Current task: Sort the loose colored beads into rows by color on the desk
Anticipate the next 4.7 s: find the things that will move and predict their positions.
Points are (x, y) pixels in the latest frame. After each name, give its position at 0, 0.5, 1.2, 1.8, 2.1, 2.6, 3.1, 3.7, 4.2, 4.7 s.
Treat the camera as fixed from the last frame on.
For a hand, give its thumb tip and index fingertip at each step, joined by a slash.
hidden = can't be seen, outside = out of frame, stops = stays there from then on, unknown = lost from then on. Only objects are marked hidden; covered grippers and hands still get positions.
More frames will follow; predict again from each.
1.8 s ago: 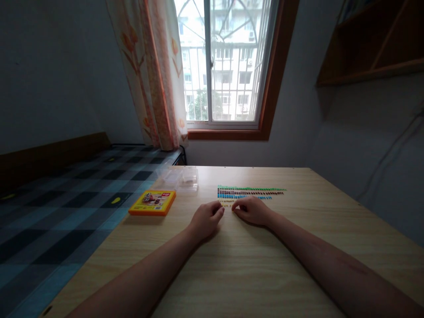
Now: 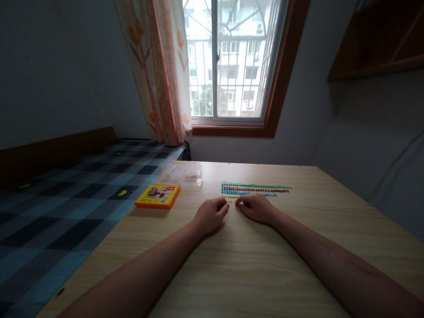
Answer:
left hand: (228, 206)/(224, 214) (230, 210)/(228, 216) (230, 210)/(228, 216) (230, 210)/(228, 216) (230, 210)/(228, 216) (230, 210)/(228, 216) (231, 213)/(229, 217) (229, 207)/(225, 215) (219, 195)/(219, 203) (213, 191)/(214, 197)
right hand: (241, 206)/(237, 207) (240, 206)/(237, 207) (240, 206)/(237, 207) (241, 206)/(237, 207) (241, 206)/(237, 207) (241, 206)/(237, 207) (241, 206)/(237, 207) (241, 204)/(237, 204) (247, 194)/(241, 193) (245, 206)/(236, 209)

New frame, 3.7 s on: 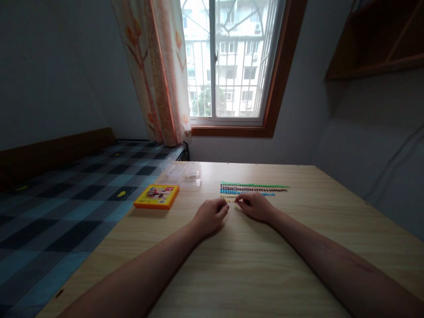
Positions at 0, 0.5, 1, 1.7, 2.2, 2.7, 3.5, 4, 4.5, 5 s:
left hand: (228, 207)/(224, 215) (218, 195)/(218, 203) (212, 191)/(213, 197) (212, 192)/(213, 198) (213, 192)/(214, 198) (213, 192)/(213, 199) (179, 189)/(175, 193) (170, 192)/(161, 194) unknown
right hand: (240, 204)/(236, 204) (246, 194)/(240, 193) (244, 206)/(235, 209) (242, 202)/(241, 205) (243, 201)/(242, 203) (243, 197)/(240, 197) (241, 219)/(233, 213) (243, 220)/(233, 216) (244, 219)/(234, 219) (246, 220)/(235, 220)

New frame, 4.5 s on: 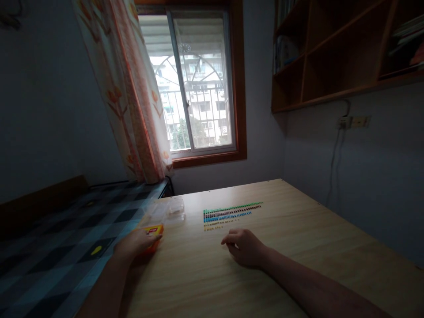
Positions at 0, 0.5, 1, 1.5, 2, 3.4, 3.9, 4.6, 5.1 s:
yellow-orange hinged plastic box: (148, 242) (149, 241) (175, 238) (207, 243) (230, 238) (226, 240) (221, 250) (219, 270) (224, 273)
right hand: (231, 245)/(222, 247) (232, 246)/(223, 248) (227, 244)/(218, 233) (221, 246)/(217, 229) (239, 228)/(234, 219) (239, 221)/(232, 222) (232, 236)/(227, 228) (235, 247)/(244, 257) (239, 246)/(246, 257)

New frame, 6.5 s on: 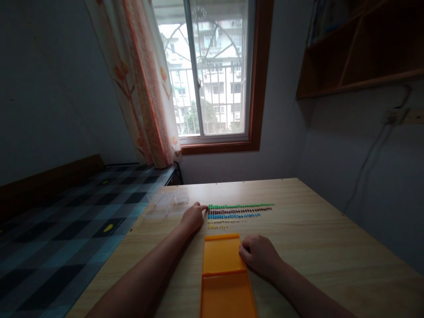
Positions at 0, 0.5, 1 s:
small green bead: (209, 207) (208, 207) (202, 213)

